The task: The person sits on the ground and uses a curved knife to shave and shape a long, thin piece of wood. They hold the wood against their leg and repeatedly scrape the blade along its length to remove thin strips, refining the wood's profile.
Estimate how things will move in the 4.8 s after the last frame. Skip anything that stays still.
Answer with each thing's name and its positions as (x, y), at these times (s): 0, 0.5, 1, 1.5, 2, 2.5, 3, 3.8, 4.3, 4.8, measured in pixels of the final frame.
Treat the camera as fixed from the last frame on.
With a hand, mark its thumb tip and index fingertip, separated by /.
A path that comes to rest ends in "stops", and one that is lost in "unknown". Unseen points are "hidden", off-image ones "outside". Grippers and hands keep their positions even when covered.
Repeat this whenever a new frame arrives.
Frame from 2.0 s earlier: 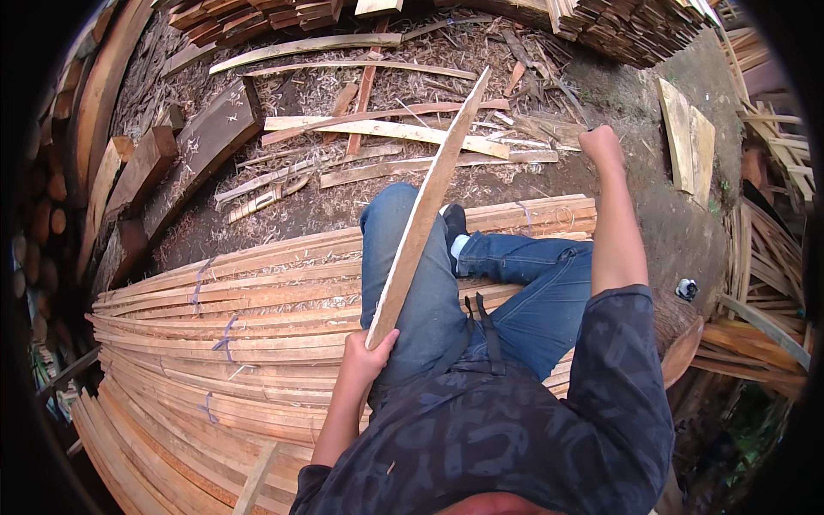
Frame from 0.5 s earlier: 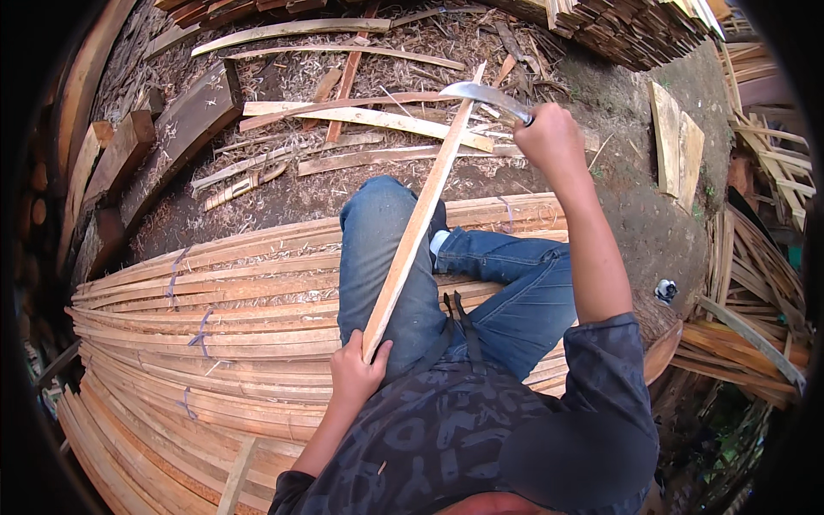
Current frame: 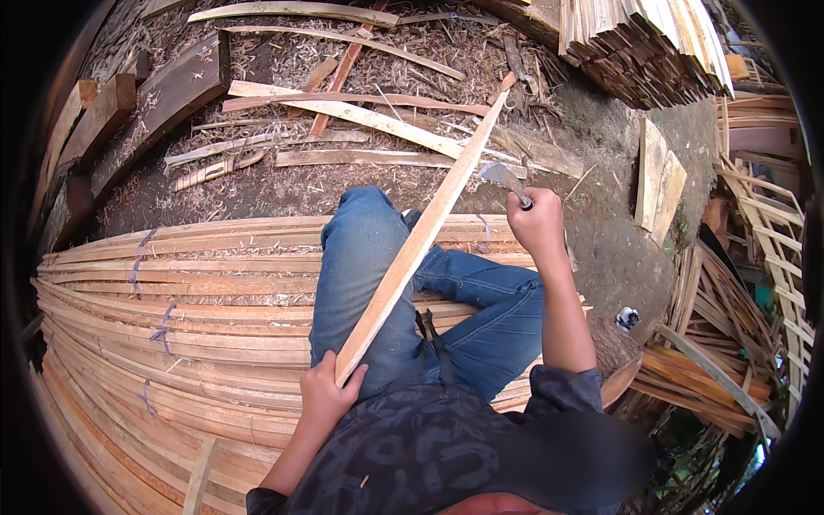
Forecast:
long tapered wooden slat: (426, 229) (438, 235) (436, 240) (441, 244) (435, 238) (416, 246) (434, 267) (464, 332) (472, 296) (476, 299)
curved knife: (507, 180) (573, 115) (498, 216) (584, 126) (478, 187) (599, 93) (572, 255) (586, 336) (525, 313) (516, 305)
left hand: (365, 367)/(338, 375) (371, 365)/(341, 371) (374, 366)/(344, 370) (375, 368)/(344, 370) (369, 370)/(338, 371) (372, 366)/(341, 368) (383, 385)/(346, 379) (370, 398)/(336, 390) (376, 385)/(338, 373) (390, 382)/(347, 371)
right hand: (511, 201)/(517, 204) (575, 144)/(582, 156) (492, 232)/(499, 242) (583, 154)/(589, 165) (501, 186)/(507, 182) (603, 133)/(610, 140) (533, 272)/(537, 291) (568, 329)/(567, 349) (559, 318)/(565, 314) (556, 302)/(558, 308)

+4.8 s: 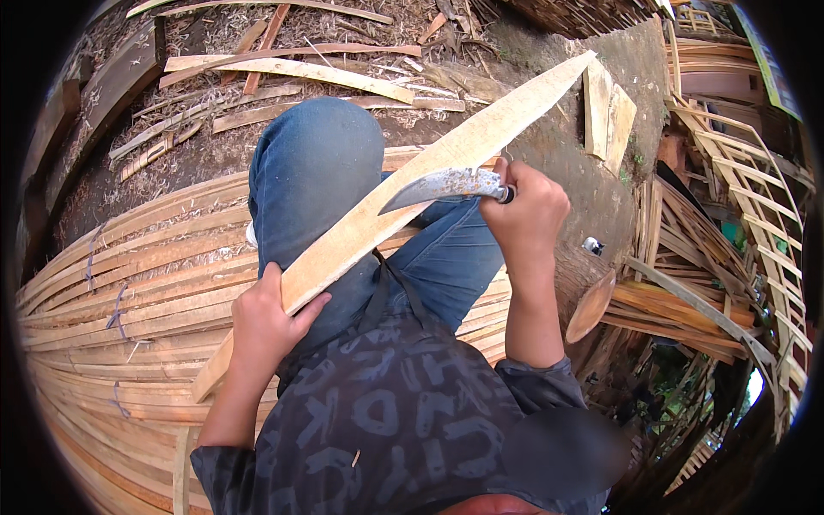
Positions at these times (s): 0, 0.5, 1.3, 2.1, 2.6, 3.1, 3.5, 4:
long tapered wooden slat: (409, 187) (424, 173) (442, 180) (435, 178) (438, 179) (417, 159) (411, 161) (419, 164)
curved knife: (453, 184) (460, 182) (656, 151) (520, 144) (569, 147) (579, 64) (512, 133) (524, 169)
right hand: (497, 173)/(501, 182) (498, 180)/(504, 179) (640, 165)/(637, 178) (549, 153)/(553, 158) (543, 149)/(545, 168) (575, 102)/(574, 111) (529, 147)/(535, 161) (512, 180)/(513, 192)

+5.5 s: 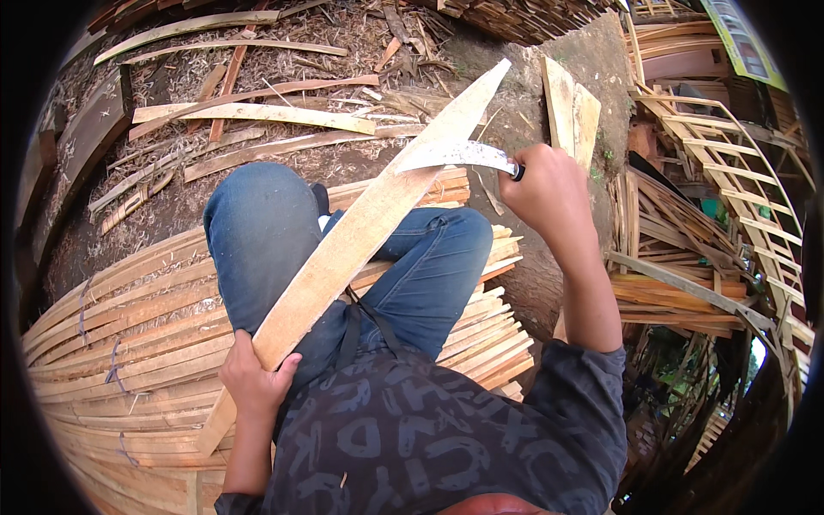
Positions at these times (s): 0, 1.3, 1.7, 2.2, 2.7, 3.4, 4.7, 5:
long tapered wooden slat: (376, 215) (374, 205) (338, 187) (317, 172) (314, 165) (298, 168) (292, 180) (300, 187)
curved knife: (466, 154) (579, 77) (445, 126) (456, 57) (500, 70) (370, 79) (368, 63) (479, 68)
left hand: (305, 353)/(254, 351) (303, 342)/(260, 343) (242, 354)/(243, 361) (219, 327)/(241, 357) (213, 325)/(237, 357) (206, 332)/(232, 357) (221, 325)/(246, 353) (224, 326)/(244, 355)
right hand: (513, 174)/(522, 174) (574, 104)/(579, 116) (454, 151)/(457, 163) (479, 96)/(481, 102) (498, 112)/(503, 119) (400, 137)/(406, 145) (390, 115)/(404, 114) (473, 110)/(477, 116)

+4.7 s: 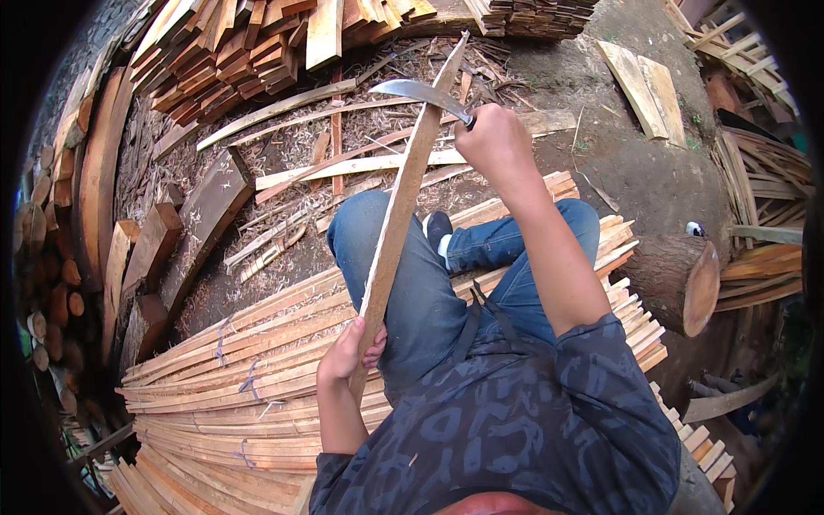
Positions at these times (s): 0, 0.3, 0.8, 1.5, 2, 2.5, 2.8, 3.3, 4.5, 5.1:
long tapered wooden slat: (404, 196) (412, 200) (416, 197) (430, 192) (456, 207) (459, 208) (472, 206) (473, 205) (470, 207) (466, 203)
curved knife: (431, 97) (524, 73) (518, 55) (541, 89) (580, 160) (505, 116) (589, 79) (592, 55) (542, 158) (571, 38)
left hand: (355, 310)/(378, 341) (358, 312)/(375, 342) (358, 316)/(375, 346) (362, 319)/(374, 346) (406, 340)/(379, 342) (406, 345)/(381, 339) (410, 344)/(382, 333) (416, 343)/(382, 340) (413, 338)/(379, 330) (405, 341)/(379, 335)
right hand: (462, 129)/(475, 126) (535, 109)/(543, 114) (512, 90)/(519, 101) (544, 125)/(553, 132) (554, 172)/(568, 197) (531, 128)/(540, 131) (593, 106)/(602, 120) (611, 85)/(622, 92) (533, 168)/(527, 182) (587, 60)/(593, 82)

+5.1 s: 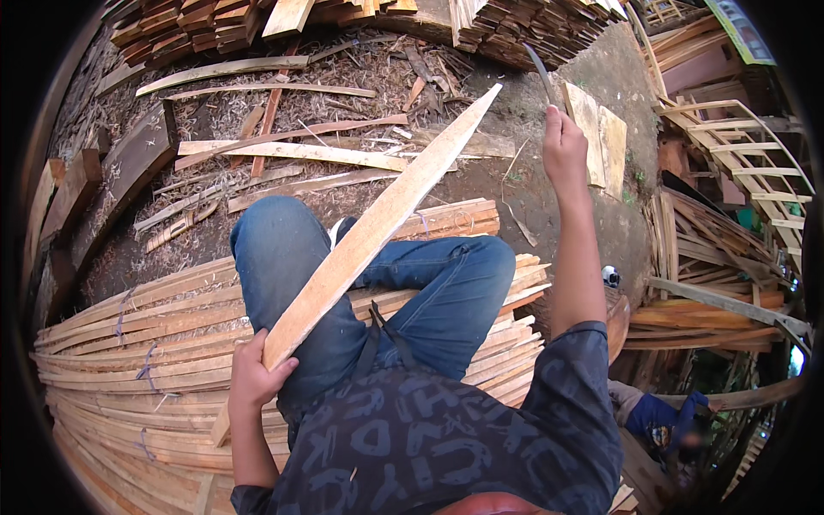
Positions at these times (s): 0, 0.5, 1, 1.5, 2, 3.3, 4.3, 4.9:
long tapered wooden slat: (377, 225) (377, 226) (377, 225) (366, 226) (354, 208) (332, 205) (361, 216) (369, 217)
curved knife: (543, 80) (535, 79) (527, 79) (490, 94) (536, 75) (461, 124) (476, 91) (534, 104)
left hand: (297, 363)/(271, 353) (295, 366)/(272, 353) (295, 367)/(272, 355) (284, 363)/(273, 352) (272, 355)/(263, 362) (247, 346)/(259, 360) (297, 360)/(274, 350) (295, 361)/(276, 352)
right hand: (551, 107)/(548, 129) (541, 108)/(543, 132) (537, 105)/(539, 138) (497, 119)/(501, 143) (536, 99)/(535, 131) (469, 153)/(467, 181) (498, 109)/(517, 136) (544, 126)/(557, 159)

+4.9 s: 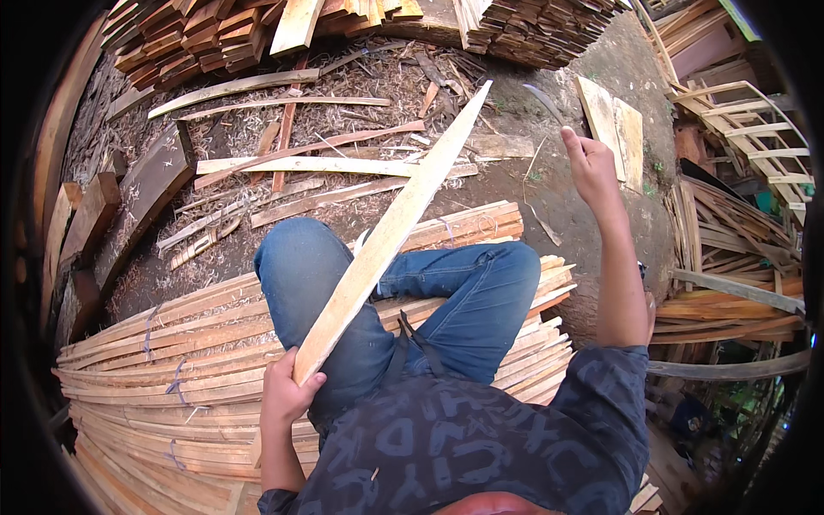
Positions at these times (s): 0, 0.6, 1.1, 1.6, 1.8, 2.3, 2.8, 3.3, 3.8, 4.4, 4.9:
long tapered wooden slat: (393, 230) (362, 214) (369, 220) (389, 240) (389, 245) (393, 253) (391, 257) (391, 251) (393, 250) (396, 251) (396, 242)
curved knife: (550, 107) (445, 101) (480, 135) (481, 201) (463, 217) (503, 133) (445, 222) (468, 182) (472, 172) (612, 96) (462, 235)
left hand: (326, 375)/(307, 366) (275, 358)/(294, 372) (275, 362)/(293, 376) (331, 376)/(297, 367) (336, 371)/(296, 364) (343, 369)/(303, 366) (338, 369)/(301, 364) (344, 364)/(306, 360) (347, 363)/(309, 349) (345, 361)/(307, 358) (341, 363)/(304, 356)
right hand: (562, 129)/(576, 162) (460, 126)/(484, 149) (490, 161)/(497, 191) (482, 218)/(476, 250) (471, 235)/(492, 249) (516, 159)/(545, 179) (460, 238)/(495, 240) (480, 197)/(524, 196) (480, 192)/(523, 190) (619, 117)/(624, 153) (467, 251)/(465, 276)

